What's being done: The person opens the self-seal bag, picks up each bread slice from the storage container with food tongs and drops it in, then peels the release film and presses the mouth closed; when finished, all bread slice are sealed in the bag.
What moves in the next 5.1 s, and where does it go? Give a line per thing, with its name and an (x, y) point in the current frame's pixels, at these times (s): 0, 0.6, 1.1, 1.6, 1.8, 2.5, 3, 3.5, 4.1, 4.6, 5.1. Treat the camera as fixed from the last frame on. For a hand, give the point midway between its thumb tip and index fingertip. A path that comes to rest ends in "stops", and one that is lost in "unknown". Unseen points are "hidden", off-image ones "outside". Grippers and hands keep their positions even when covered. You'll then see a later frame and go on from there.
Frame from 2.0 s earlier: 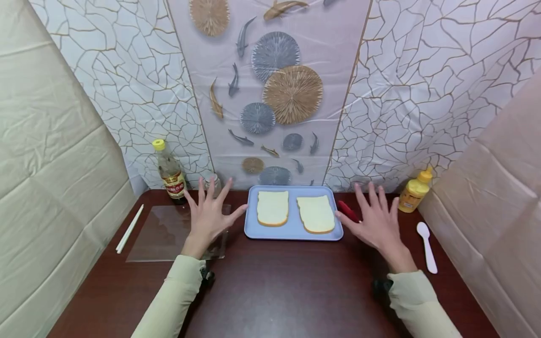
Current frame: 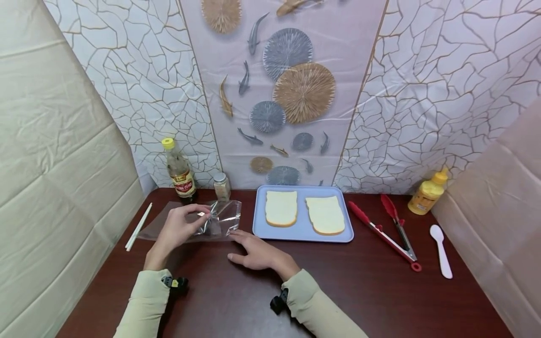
red-tipped metal food tongs: (390, 233) (390, 233) (390, 233) (391, 231) (392, 232) (367, 232) (346, 244) (343, 245) (343, 231) (348, 226) (344, 219)
white bread slice: (325, 215) (325, 215) (325, 215) (325, 215) (325, 215) (325, 215) (325, 215) (325, 215) (324, 211) (326, 209) (311, 200)
right hand: (234, 243) (257, 240) (368, 215) (396, 225) (395, 233) (369, 226) (349, 240) (347, 242) (351, 235) (351, 231) (348, 221)

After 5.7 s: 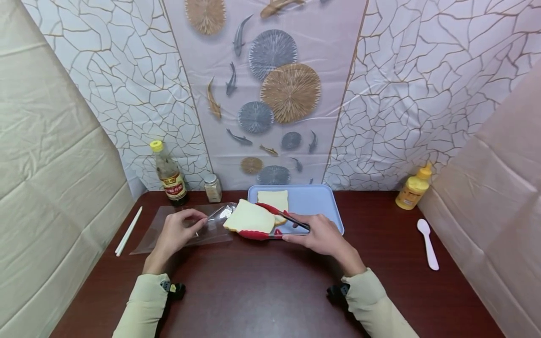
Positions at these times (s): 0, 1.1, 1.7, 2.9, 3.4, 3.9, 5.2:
red-tipped metal food tongs: (282, 226) (256, 228) (248, 230) (243, 224) (241, 230) (242, 228) (245, 225)
white bread slice: (249, 219) (225, 224) (216, 228) (212, 222) (212, 228) (212, 226) (215, 223)
right hand: (290, 224) (265, 227) (257, 228) (251, 224) (249, 229) (251, 227) (254, 224)

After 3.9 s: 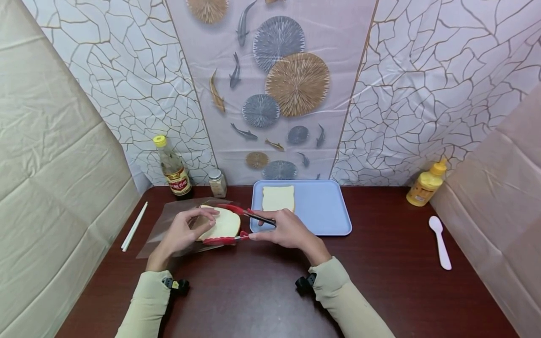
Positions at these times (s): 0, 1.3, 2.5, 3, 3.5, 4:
clear self-seal plastic bag: (191, 225) (194, 221) (193, 229) (196, 228) (203, 220) (206, 220)
white bread slice: (216, 223) (219, 221) (215, 227) (210, 226) (218, 210) (215, 215)

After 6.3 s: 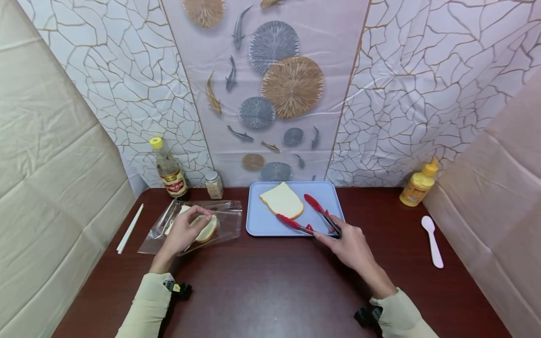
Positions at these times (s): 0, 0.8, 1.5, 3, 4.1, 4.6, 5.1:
red-tipped metal food tongs: (318, 223) (305, 216) (296, 217) (260, 224) (245, 228) (244, 228) (237, 229)
white bread slice: (194, 225) (195, 225) (196, 226) (195, 231) (193, 237) (194, 238) hidden
white bread slice: (282, 202) (283, 202) (266, 204) (229, 220) (216, 224) (216, 223) (210, 225)
right hand: (326, 222) (313, 218) (303, 217) (268, 224) (255, 227) (254, 227) (248, 229)

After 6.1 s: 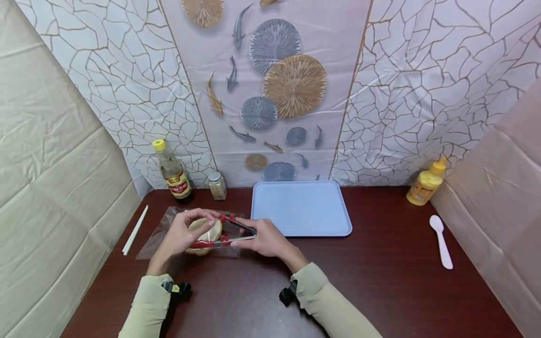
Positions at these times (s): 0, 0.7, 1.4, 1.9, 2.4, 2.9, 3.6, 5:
red-tipped metal food tongs: (228, 230) (228, 232) (260, 228) (260, 228) (265, 226) (320, 218) (392, 214) (387, 230)
white bread slice: (201, 229) (202, 228) (209, 227) (210, 226) (209, 228) (197, 225) (197, 225) (190, 225)
left hand: (220, 221) (222, 222) (230, 223) (231, 220) (231, 223) (221, 222) (219, 223) (235, 204)
right hand: (239, 230) (239, 231) (269, 228) (270, 229) (274, 228) (329, 221) (399, 218) (310, 216)

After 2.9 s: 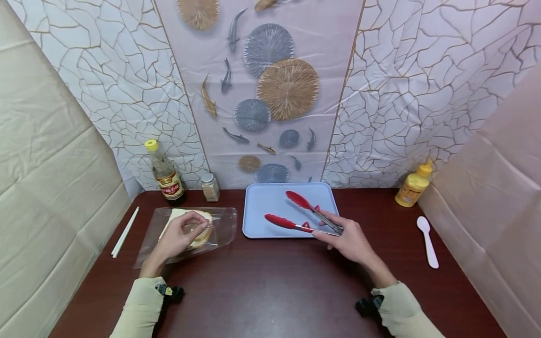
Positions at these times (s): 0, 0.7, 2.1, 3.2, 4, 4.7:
red-tipped metal food tongs: (312, 219) (382, 215) (377, 230) stops
left hand: (214, 223) (212, 224) (228, 205) stops
right hand: (321, 222) (388, 219) (302, 217) (236, 208) stops

